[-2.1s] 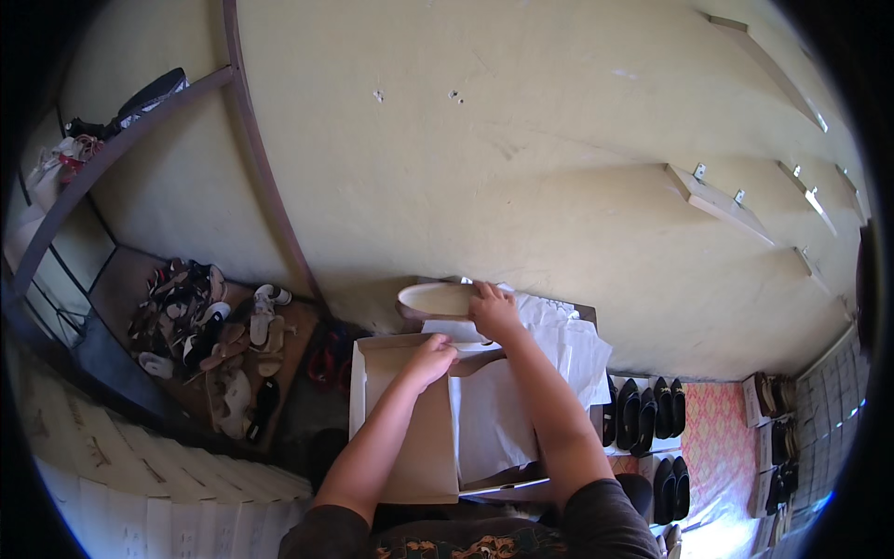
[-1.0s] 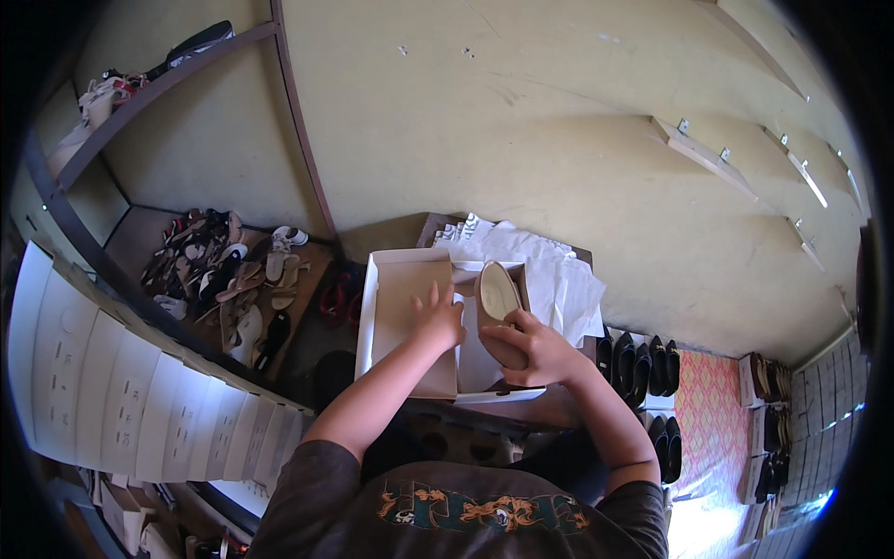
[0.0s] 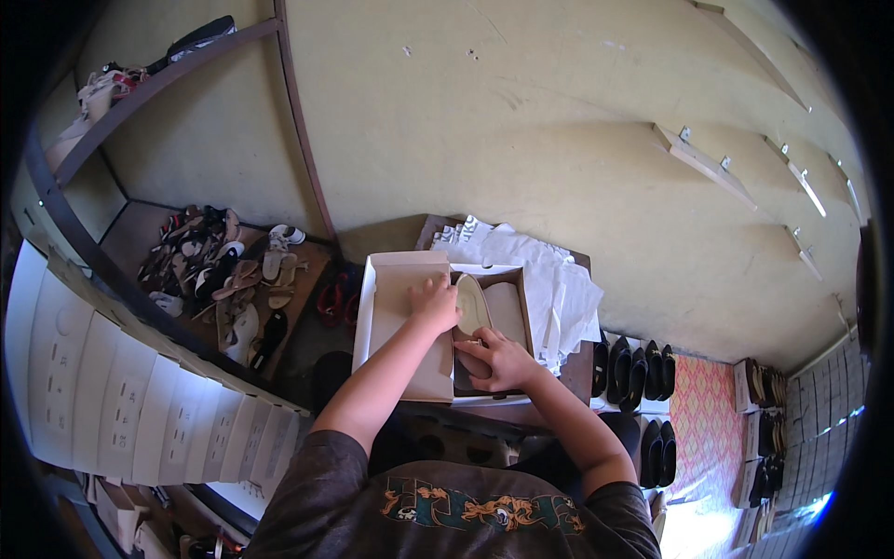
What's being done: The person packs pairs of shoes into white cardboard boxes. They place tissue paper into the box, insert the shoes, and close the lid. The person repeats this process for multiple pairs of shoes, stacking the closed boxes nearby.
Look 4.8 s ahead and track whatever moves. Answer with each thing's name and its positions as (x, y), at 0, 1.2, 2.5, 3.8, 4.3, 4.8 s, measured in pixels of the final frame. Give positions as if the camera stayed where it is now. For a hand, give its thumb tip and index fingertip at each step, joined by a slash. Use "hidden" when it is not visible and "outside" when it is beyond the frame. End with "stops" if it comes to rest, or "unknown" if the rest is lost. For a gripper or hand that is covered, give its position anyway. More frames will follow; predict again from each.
white MAHKOTA shoe box: (450, 333) (450, 333) (451, 331) (490, 332) stops
left hand: (456, 313)/(451, 292) (453, 315)/(449, 283) (378, 315)/(351, 294) (532, 360)/(529, 322) (521, 348)/(520, 324) (469, 360)/(460, 342)
right hand: (477, 380)/(460, 345) (460, 364)/(459, 342) (511, 341)/(515, 315) (529, 337)/(520, 331) (525, 344)/(517, 339) (525, 344)/(523, 323)

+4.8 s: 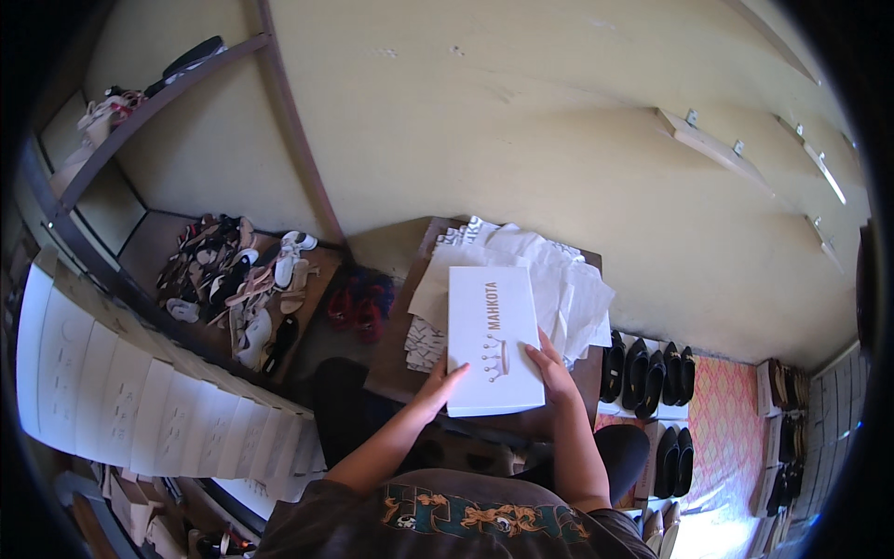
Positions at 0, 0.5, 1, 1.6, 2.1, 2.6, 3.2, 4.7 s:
white MAHKOTA shoe box: (493, 340) (449, 330) (306, 384) (230, 545) (247, 500) (241, 473) (221, 481) hidden
left hand: (468, 365)/(462, 347) (419, 413)/(391, 355) (343, 506)/(294, 461) outside/(274, 553) (253, 527)/(252, 518) (240, 496)/(242, 490) (249, 496)/(236, 497) (671, 471)/(678, 469)
right hand: (528, 349)/(528, 326) (492, 376)/(506, 322) (414, 455)/(381, 393) (271, 542)/(216, 525) (311, 483)/(284, 468) (323, 457)/(307, 446) (323, 456)/(309, 446) outside

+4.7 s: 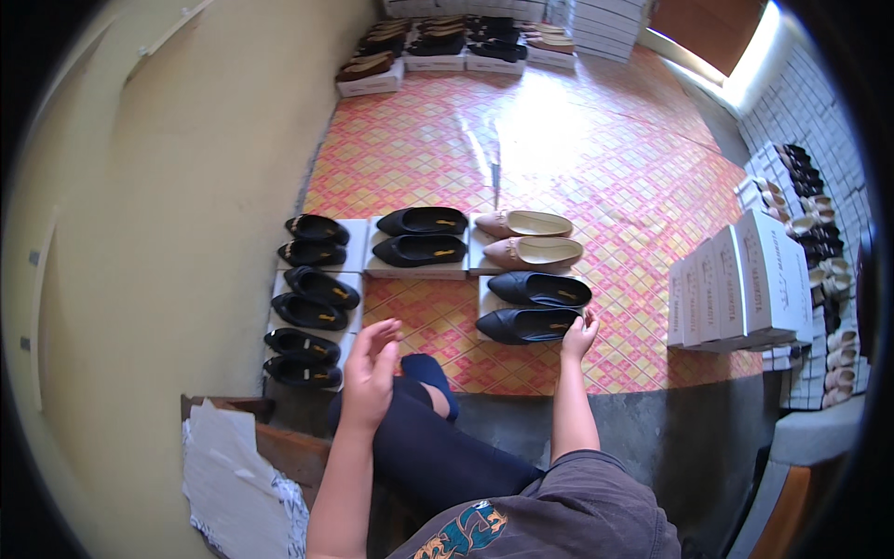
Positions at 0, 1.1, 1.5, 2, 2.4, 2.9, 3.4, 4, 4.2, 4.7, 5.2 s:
white MAHKOTA shoe box: (531, 310) (499, 330) (487, 317) (303, 394) (248, 534) outside outside outside outside outside outside
pair of black pointed flats: (534, 307) (496, 324) (481, 311) (290, 348) (231, 511) (272, 558) outside outside outside (204, 542) (223, 522)
left hand: (393, 346)/(393, 324) (429, 336)/(423, 322) (407, 349)/(396, 330) (303, 463)/(268, 433) outside outside outside outside outside (199, 551)/(194, 544) (222, 528)/(218, 524)
right hand: (579, 315)/(587, 309) (530, 361)/(527, 361) (526, 363)/(521, 359) (406, 390)/(408, 385) (299, 519)/(306, 509) outside (327, 539)/(345, 540) (288, 535)/(296, 526) (297, 545)/(299, 529) outside/(330, 545) outside/(332, 547)

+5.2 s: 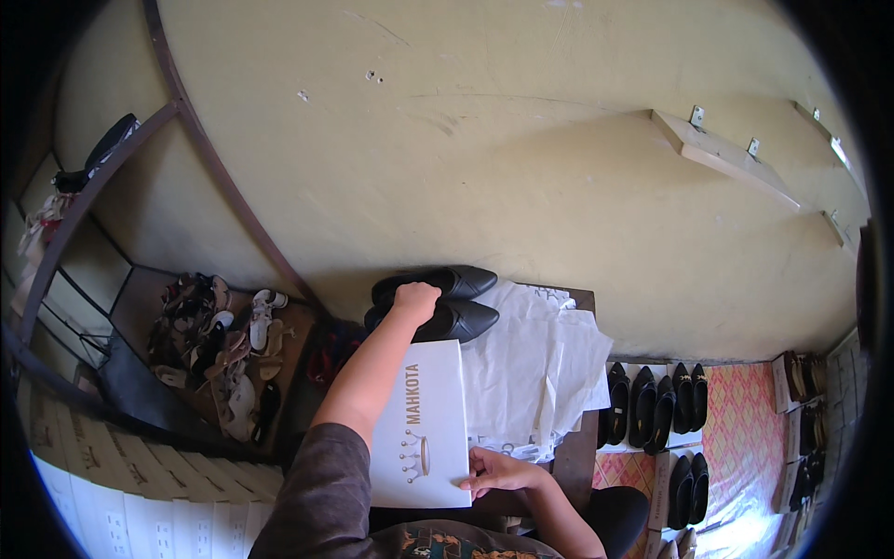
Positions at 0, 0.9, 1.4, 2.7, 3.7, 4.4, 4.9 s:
white MAHKOTA shoe box: (418, 423) (398, 430) (380, 420) stops
bunch of plain white tissue sheets: (528, 361) (528, 361) (528, 361) (528, 361) (536, 357) (529, 351) (545, 349)
left hand: (432, 306)/(434, 299) (385, 530)/(340, 456) (327, 485)/(292, 458) (510, 443)/(518, 422) (506, 380)/(506, 371) (510, 395)/(503, 386) (528, 402)/(520, 386)
right hand: (464, 484)/(463, 472) (415, 476)/(409, 462) (462, 438)/(462, 407) (574, 408)/(585, 392) (582, 398)/(604, 381) (576, 377)/(570, 376) (558, 395)/(553, 372)

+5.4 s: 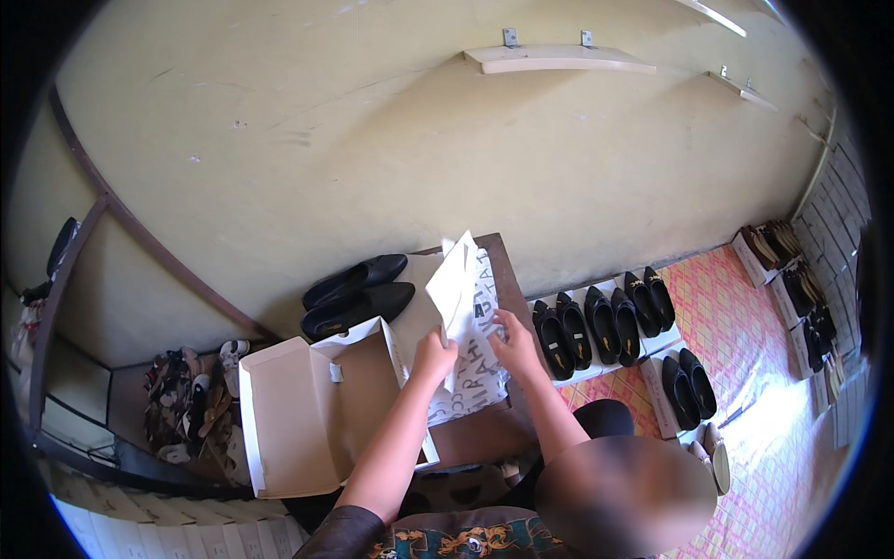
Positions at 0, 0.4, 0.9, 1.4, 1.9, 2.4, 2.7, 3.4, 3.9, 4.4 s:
bunch of plain white tissue sheets: (451, 291) (425, 290) (429, 290) (431, 292) (432, 290) (435, 290) (436, 290) (455, 309) (451, 314) (446, 320)
MAHKOTA printed tissue sheet: (472, 349) (466, 338) (469, 338) (467, 338) (467, 337) (471, 330) (482, 326) (536, 321) (423, 341) (414, 365)
left hand: (451, 341)/(444, 331) (422, 328)/(416, 315) (425, 328)/(419, 318) (427, 330)/(423, 319) (426, 329)/(419, 314) (428, 327)/(422, 314) (429, 327)/(424, 315) (486, 341)/(467, 317) (348, 347)/(370, 343) (365, 354)/(366, 351)
right hand: (492, 339)/(494, 313) (494, 336)/(502, 321) (498, 340)/(505, 334) (491, 336)/(501, 335) (489, 335)/(500, 339) (502, 339)/(510, 342) (529, 331)/(536, 335) (592, 272)/(600, 273) (368, 399)/(366, 383) (391, 446)/(389, 440)

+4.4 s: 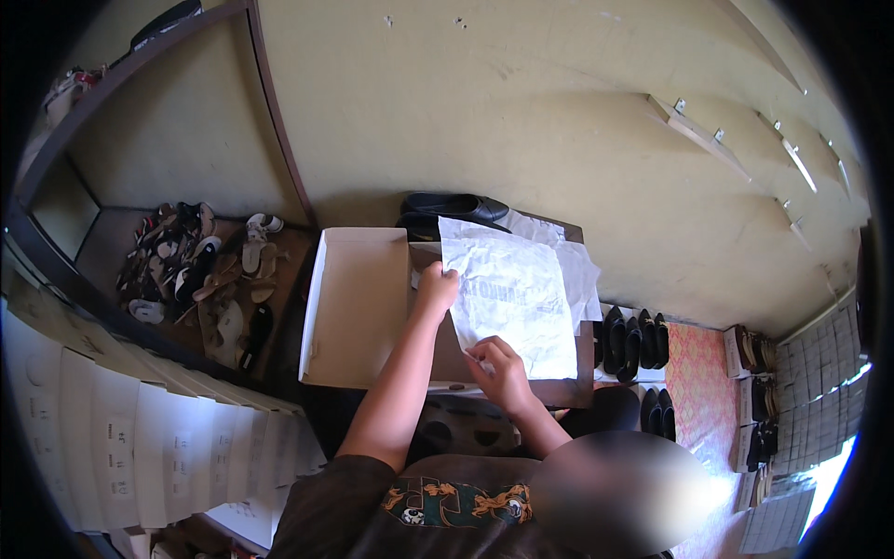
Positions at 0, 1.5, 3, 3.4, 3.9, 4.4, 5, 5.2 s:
MAHKOTA printed tissue sheet: (508, 298) (516, 323) (542, 311) (542, 314) (544, 314) (551, 300) stops
left hand: (456, 272)/(452, 270) (467, 302)/(462, 298) (483, 311)/(483, 287) (476, 324)/(483, 283) (481, 336)/(482, 291) (476, 362)/(485, 315) (490, 378)/(488, 316) (487, 375)/(487, 320)
right hand: (472, 361)/(476, 354) (586, 348)/(576, 352) (604, 308)/(605, 302) (605, 311)/(608, 308) (605, 308)/(604, 304) (609, 304)/(606, 297) stops

